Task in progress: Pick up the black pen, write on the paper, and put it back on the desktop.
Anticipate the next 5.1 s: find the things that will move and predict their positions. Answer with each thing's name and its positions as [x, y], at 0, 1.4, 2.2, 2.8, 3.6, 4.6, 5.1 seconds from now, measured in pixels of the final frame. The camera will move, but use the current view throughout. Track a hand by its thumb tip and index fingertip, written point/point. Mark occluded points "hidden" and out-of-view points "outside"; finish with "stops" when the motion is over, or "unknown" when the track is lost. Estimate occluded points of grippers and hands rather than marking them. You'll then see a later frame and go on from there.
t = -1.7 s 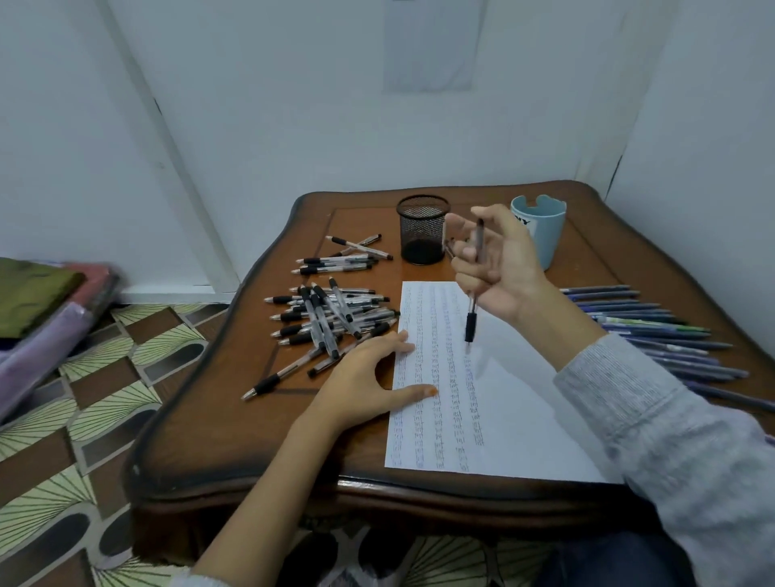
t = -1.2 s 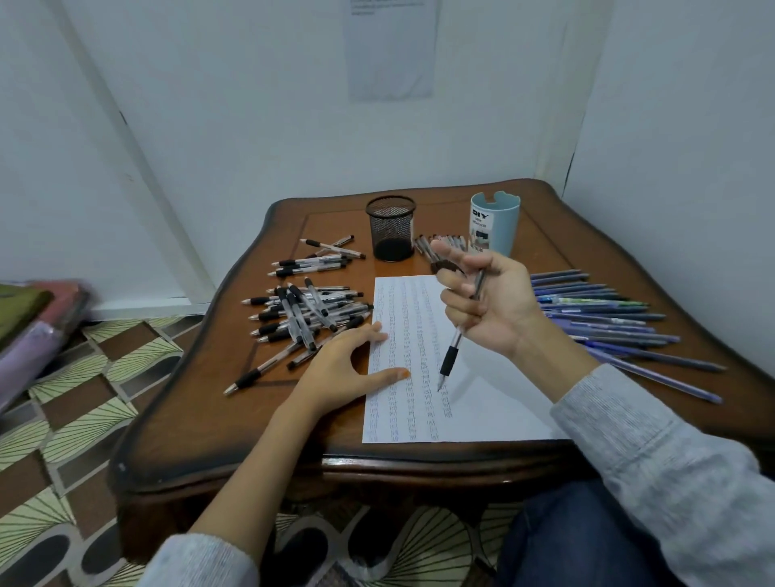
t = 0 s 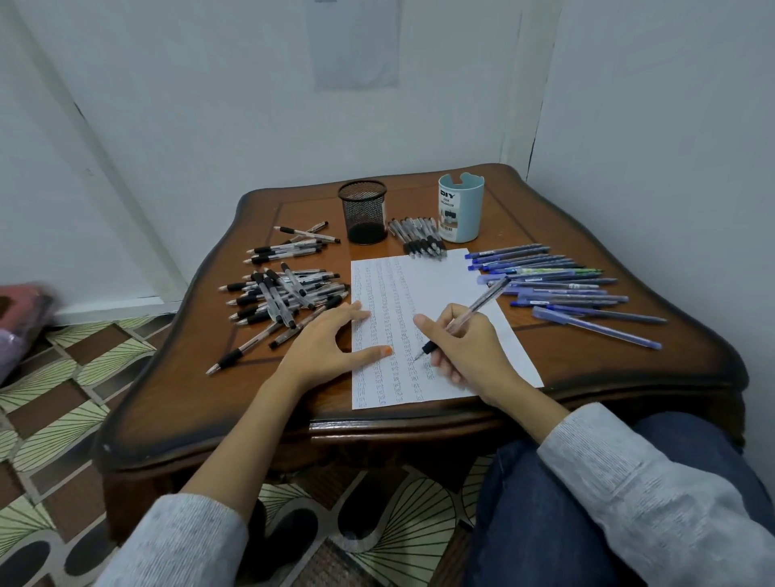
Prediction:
clear pen with black grip: [460, 320] [470, 328] [472, 329] [458, 333] [451, 321] [420, 231] hidden
left hand: [386, 348]/[370, 310] [387, 348]/[371, 310] [385, 348]/[370, 311] [387, 348]/[370, 312] [383, 340]/[369, 308] [378, 333]/[366, 302] [379, 334]/[367, 302]
right hand: [415, 315]/[437, 336] [437, 344]/[458, 355] [440, 344]/[462, 354] [452, 301]/[435, 323] [448, 319]/[431, 300] [415, 229]/[420, 226] [336, 272]/[334, 270]

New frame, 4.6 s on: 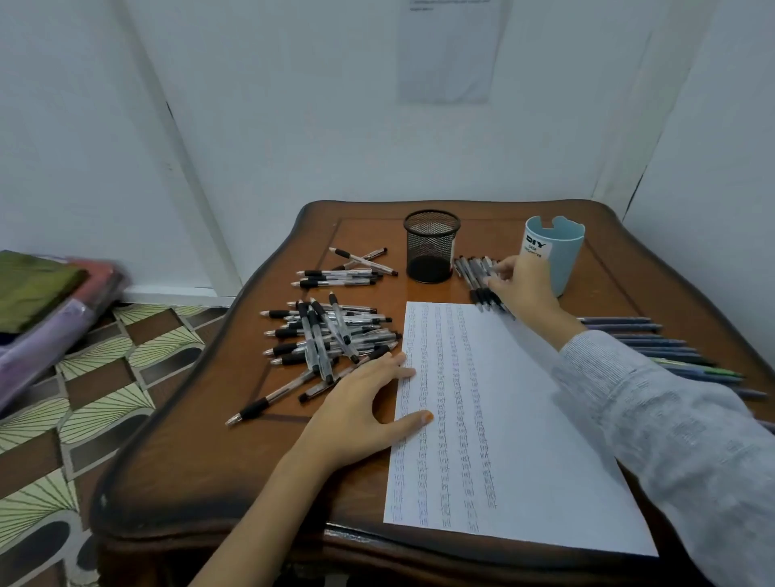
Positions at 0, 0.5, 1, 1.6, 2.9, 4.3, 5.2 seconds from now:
clear pen with black grip: hidden [353, 320] [383, 294] [502, 324] [572, 454] [582, 462] [576, 448]
left hand: [430, 414]/[420, 364] [431, 414]/[421, 364] [429, 415]/[419, 365] [429, 415]/[416, 366] [447, 457]/[436, 385] [447, 460]/[436, 385] [445, 452]/[435, 384]
right hand: [489, 277]/[495, 272] [389, 317]/[386, 312] [416, 268]/[413, 269] [500, 254]/[487, 250] [522, 448]/[560, 484] [525, 456]/[562, 490] [570, 402]/[537, 416]

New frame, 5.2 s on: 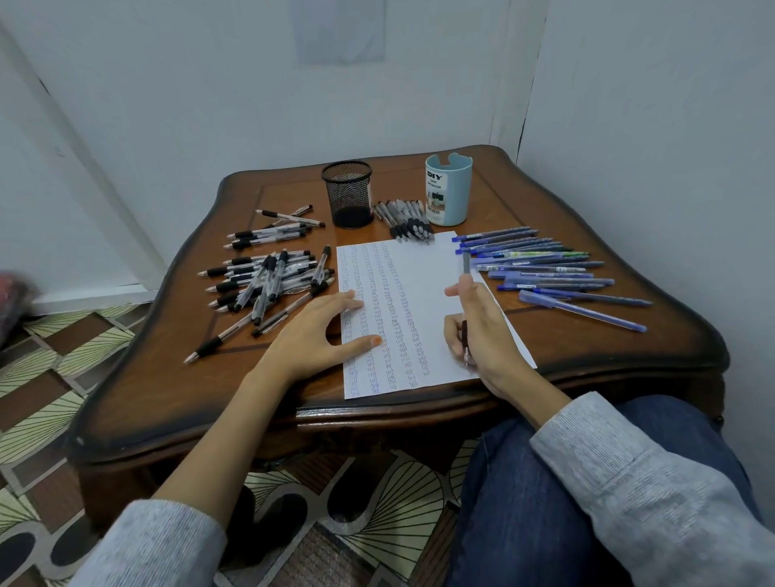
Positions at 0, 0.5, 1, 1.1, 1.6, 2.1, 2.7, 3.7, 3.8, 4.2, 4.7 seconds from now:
clear pen with black grip: [466, 309] [456, 319] [429, 256] [422, 239] [392, 215] hidden hidden hidden hidden hidden hidden
clear pen with black grip: [321, 269] [321, 269] [321, 269] [321, 269] [321, 269] [321, 270] [343, 227] [460, 300] [469, 306] [473, 320] [470, 322]
left hand: [376, 339]/[366, 300] [367, 325]/[355, 295] [360, 320]/[351, 291] [360, 320]/[351, 290] [361, 321]/[353, 290] [364, 322]/[352, 288] [365, 323]/[352, 291] [377, 344]/[365, 297] stops
right hand: [459, 278]/[441, 298] [445, 288]/[428, 318] [426, 270]/[413, 269] [420, 248]/[419, 254] [390, 223]/[393, 222] [327, 263]/[307, 260] [313, 229]/[347, 249] [420, 272]/[413, 319] [413, 294]/[428, 325] [440, 331]/[457, 345] [434, 332]/[449, 348]

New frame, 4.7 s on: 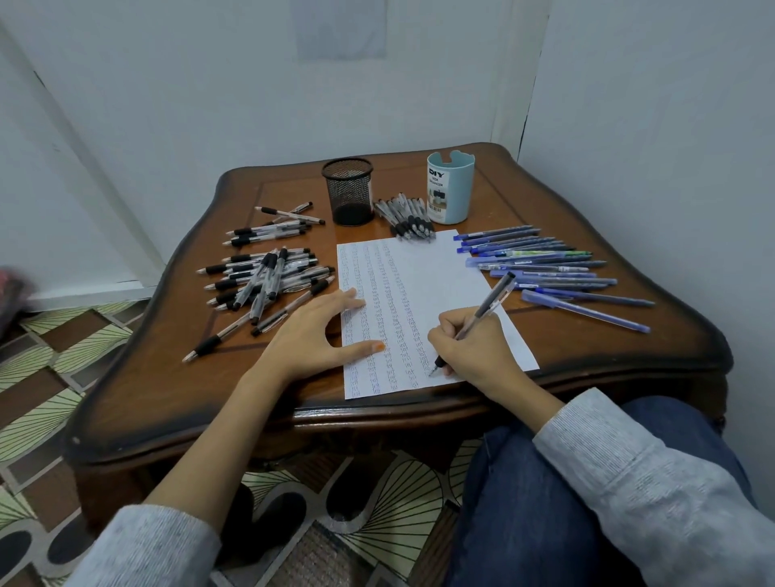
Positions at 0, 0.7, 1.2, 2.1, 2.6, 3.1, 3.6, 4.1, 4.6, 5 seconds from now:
clear pen with black grip: [472, 322] [477, 322] [476, 322] [450, 319] [431, 239] [393, 200] hidden hidden hidden hidden
clear pen with black grip: hidden hidden hidden hidden hidden hidden [271, 253] [270, 253] [307, 214] [399, 215]
left hand: [379, 344]/[367, 298] [379, 344]/[367, 298] [378, 344]/[366, 299] [376, 335]/[360, 297] [373, 332]/[355, 292] stops
right hand: [435, 332]/[451, 349] [441, 329]/[456, 346] [439, 327]/[462, 343] [433, 293]/[439, 311] [427, 246]/[430, 234] [394, 208]/[398, 201] [331, 237]/[329, 236] [306, 247]/[303, 245] [330, 182]/[326, 178] [391, 162]/[382, 173]

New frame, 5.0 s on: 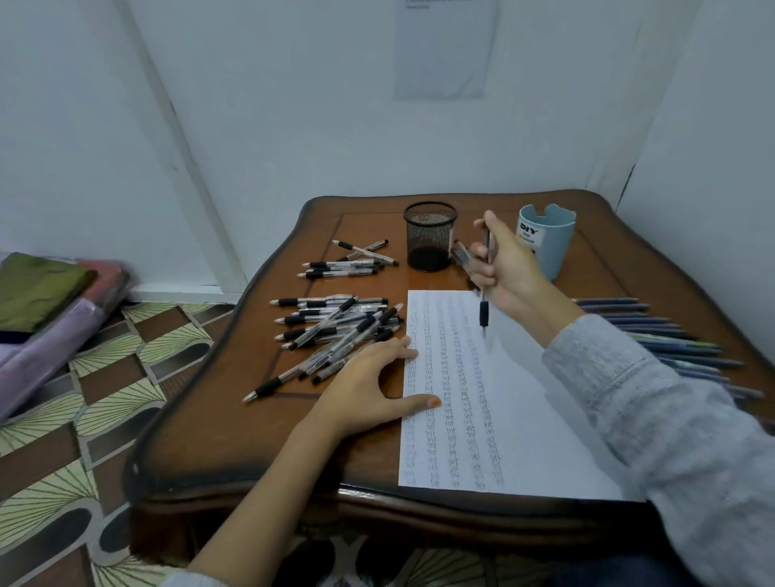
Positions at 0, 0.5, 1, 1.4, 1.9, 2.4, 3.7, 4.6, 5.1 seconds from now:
clear pen with black grip: [487, 278] [527, 342] [577, 402] [574, 434] [565, 434] [575, 436] [557, 433] [537, 363] [528, 389]
left hand: [435, 402]/[421, 348] [438, 400]/[421, 350] [449, 426]/[435, 363] [449, 427]/[436, 364] [448, 426]/[436, 364] [448, 427]/[436, 363] [445, 416]/[433, 361] [435, 401]/[433, 368] [437, 400]/[435, 356]
right hand: [484, 218]/[472, 229] [509, 284]/[486, 281] [520, 371]/[540, 402] [518, 422]/[553, 457] [514, 430]/[548, 462] [519, 427]/[551, 461] [550, 377]/[518, 394] [526, 366]/[518, 361] [518, 392]/[509, 385]

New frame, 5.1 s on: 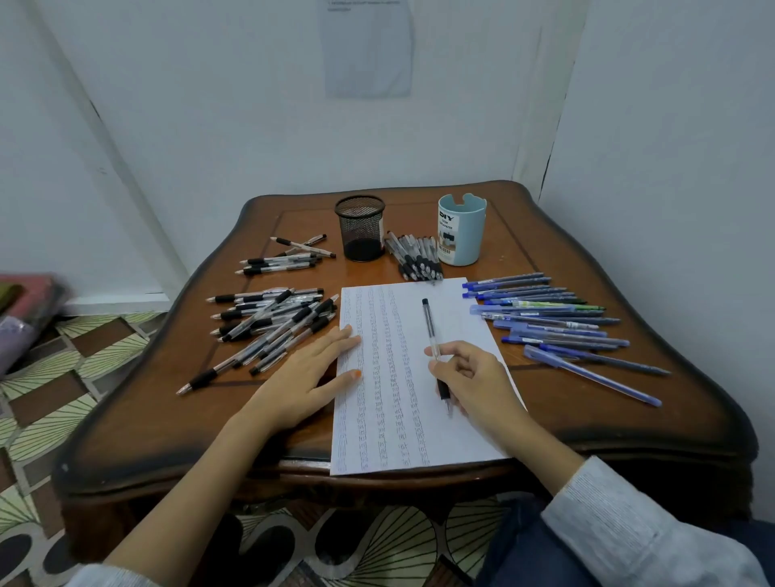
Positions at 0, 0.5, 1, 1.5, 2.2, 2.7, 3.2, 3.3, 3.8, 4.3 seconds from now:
clear pen with black grip: [436, 353] [432, 255] [413, 246] hidden hidden hidden hidden hidden hidden hidden
clear pen with black grip: hidden hidden hidden [283, 293] [332, 259] [425, 260] [468, 279] [461, 258] [444, 262] [430, 262]
white sheet of paper with writing: [421, 366] [433, 375] [433, 375] [433, 375] [433, 375] [433, 375] [429, 399] [427, 398] [431, 406] [426, 406]
left hand: [358, 371]/[363, 335] [374, 343]/[374, 313] [376, 344]/[376, 312] [376, 344]/[375, 311] [373, 345]/[373, 313] [375, 343]/[377, 313] [372, 346]/[380, 328] [372, 337]/[380, 316] [393, 327]/[393, 309] [394, 326]/[393, 308]
right hand: [431, 358]/[424, 353] [429, 257]/[432, 254] [407, 244]/[408, 245] [327, 277]/[326, 276] [350, 235]/[348, 231] [423, 205]/[406, 218] [451, 243]/[429, 253] [469, 237]/[430, 267] [407, 258]/[414, 274] [409, 274]/[418, 279]

